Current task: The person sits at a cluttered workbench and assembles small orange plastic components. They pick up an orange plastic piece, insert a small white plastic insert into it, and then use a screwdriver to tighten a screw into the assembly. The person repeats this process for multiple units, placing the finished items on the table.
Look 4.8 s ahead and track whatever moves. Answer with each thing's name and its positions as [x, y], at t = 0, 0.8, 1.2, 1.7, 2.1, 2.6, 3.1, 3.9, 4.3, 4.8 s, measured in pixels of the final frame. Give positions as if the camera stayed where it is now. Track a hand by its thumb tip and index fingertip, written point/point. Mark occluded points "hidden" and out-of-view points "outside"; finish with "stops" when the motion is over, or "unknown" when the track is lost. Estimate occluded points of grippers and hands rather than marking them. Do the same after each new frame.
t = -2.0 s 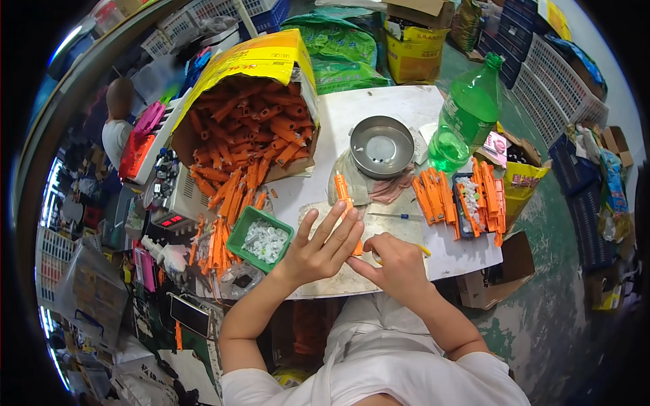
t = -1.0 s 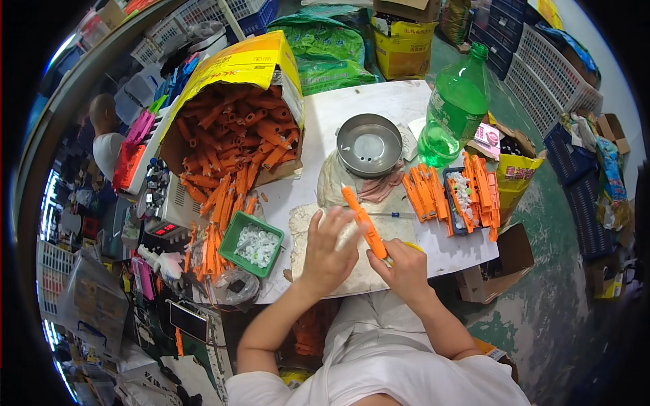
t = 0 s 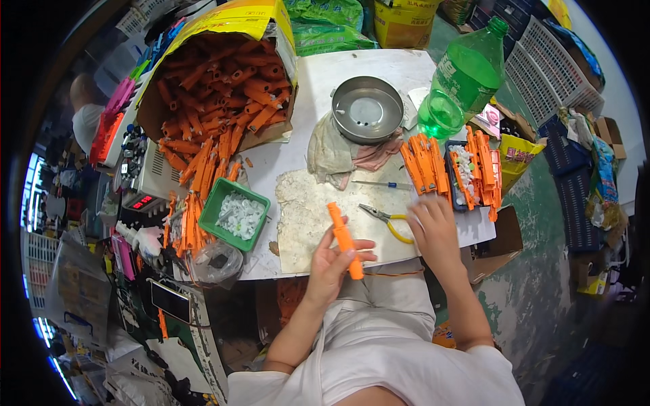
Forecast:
orange plastic casing body: [345, 242] [347, 251] [352, 254] [353, 255] [349, 247] [347, 249] [356, 245] [323, 241] [325, 239] [328, 244]
thin screwdriver with blue end: [382, 184] [377, 232] [383, 239] [387, 258] [384, 266] [382, 268] [384, 197] [360, 238] [364, 238] [363, 243]
left hand: [353, 250]/[344, 218] [354, 261]/[358, 237] [357, 262]/[360, 237] [359, 264]/[362, 238] [352, 253]/[356, 228] [348, 251]/[355, 232] [349, 257]/[346, 225] [326, 253]/[322, 221] [324, 251]/[324, 221] [312, 255]/[323, 229]
right hand: [413, 219]/[416, 208] [394, 242]/[389, 232] [399, 251]/[394, 242] [401, 261]/[393, 261] [397, 272]/[391, 266] [404, 272]/[397, 262] [381, 213]/[368, 217] [380, 250]/[372, 234] [382, 250]/[376, 235] [377, 256]/[373, 239]

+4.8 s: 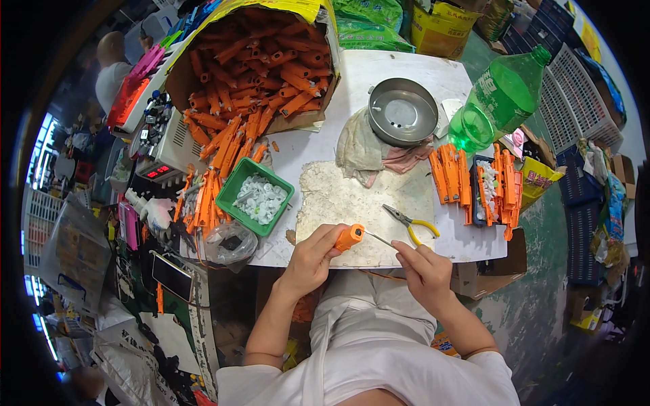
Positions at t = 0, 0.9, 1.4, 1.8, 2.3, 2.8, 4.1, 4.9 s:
orange plastic casing body: [348, 240] [348, 239] [350, 241] [353, 244] [358, 252] [356, 237] [353, 227] [355, 230]
thin screwdriver with blue end: [387, 244] [386, 247] [380, 256] [388, 255] [388, 261] stops
left hand: [330, 249]/[346, 224] [340, 248]/[345, 228] [355, 253]/[352, 221] [359, 255]/[356, 220] [361, 263]/[360, 234] [360, 243]/[355, 215] [359, 235]/[354, 206] [361, 237]/[355, 212]
right hand: [396, 258]/[395, 240] [397, 260]/[393, 245] [394, 264]/[386, 258] [401, 259]/[391, 260] [398, 271]/[393, 261] [400, 267]/[393, 263] [395, 268]/[388, 264] [399, 275]/[391, 260]

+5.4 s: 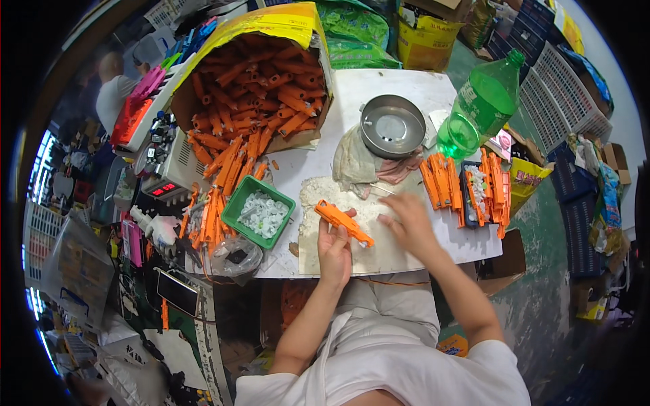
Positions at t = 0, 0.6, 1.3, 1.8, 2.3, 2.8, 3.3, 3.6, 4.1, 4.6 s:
orange plastic casing body: [343, 223] [354, 244] [354, 243] [350, 244] [355, 248] [350, 255] [353, 255] stops
orange plastic casing cover: hidden [353, 239] [361, 215] stops
left hand: [343, 225]/[334, 207] outside outside unknown
right hand: [381, 219]/[383, 200] [367, 248]/[365, 233] [352, 254]/[356, 232] [350, 253]/[353, 236] [362, 255]/[362, 241] [358, 262]/[356, 246] [357, 263]/[356, 246] [356, 263]/[353, 245] [351, 277]/[354, 258] [385, 287]/[385, 284]

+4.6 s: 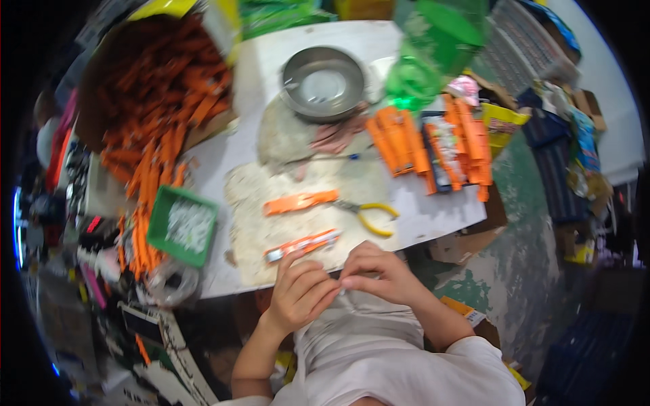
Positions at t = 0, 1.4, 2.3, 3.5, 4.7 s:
left hand: [337, 289]/[335, 284] [281, 260]/[274, 247] [185, 236]/[179, 234] [191, 239]/[191, 240] [313, 273]/[328, 265]
right hand: [345, 287]/[346, 282] [373, 260]/[378, 262] [356, 264]/[364, 265] [336, 270]/[343, 269] [325, 265]/[334, 264]

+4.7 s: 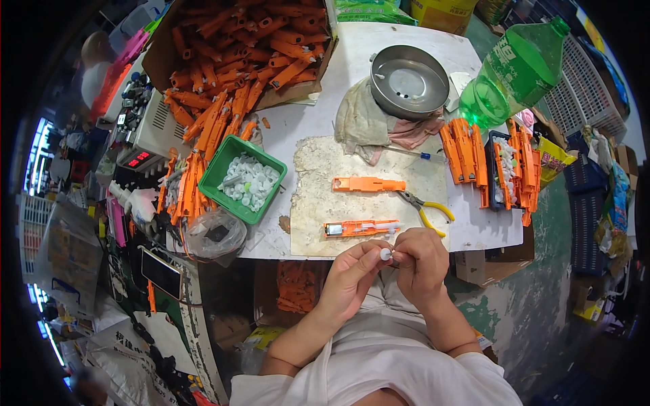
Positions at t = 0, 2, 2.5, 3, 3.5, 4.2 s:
small silver motor: [334, 229] [340, 230] [339, 228] [339, 232] [343, 259] [355, 274]
small white plastic insert: [386, 254] [348, 227] [348, 236] [348, 247] [348, 261] [359, 277]
left hand: [373, 253]/[388, 249] [356, 255]/[351, 235] [334, 237]/[335, 221] [334, 238]/[332, 225] [346, 264]/[345, 245] [356, 285]/[361, 261]
right hand: [388, 247]/[399, 247] [356, 227]/[358, 219] [354, 240]/[351, 220] [353, 240]/[351, 222] [356, 267]/[358, 254] [371, 289]/[368, 273]

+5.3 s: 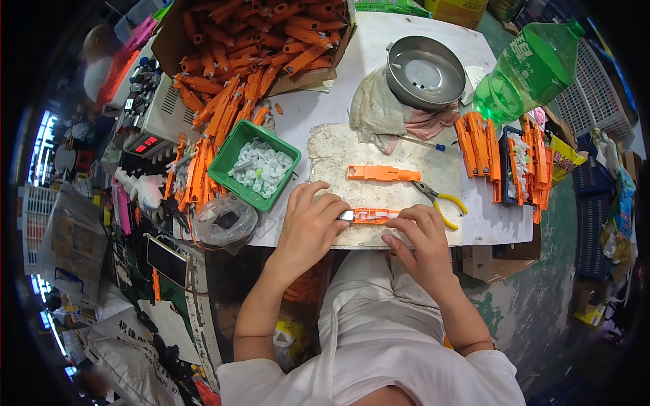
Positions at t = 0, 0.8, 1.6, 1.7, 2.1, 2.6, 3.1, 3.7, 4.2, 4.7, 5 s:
orange plastic casing cover: [383, 174] [383, 174] [379, 173] [378, 183] [370, 218] [380, 217] [377, 216] [376, 218] [374, 215] stops
left hand: [343, 225]/[346, 208] [345, 223]/[345, 211] [349, 229]/[341, 203] [351, 231]/[336, 200] [356, 235]/[346, 206] [353, 228]/[353, 215] [352, 228]/[353, 213] [352, 230]/[354, 217] [353, 226]/[353, 213] [363, 218]/[343, 201] [356, 224]/[336, 202]
right hand: [387, 241]/[392, 224] [386, 230]/[387, 209] [388, 185]/[384, 166] [389, 202]/[384, 180] [383, 232]/[379, 213] [396, 228]/[394, 206] [398, 226]/[397, 207] [406, 220]/[413, 210] [401, 217]/[414, 202] [405, 212]/[408, 199] [405, 204]/[405, 198]

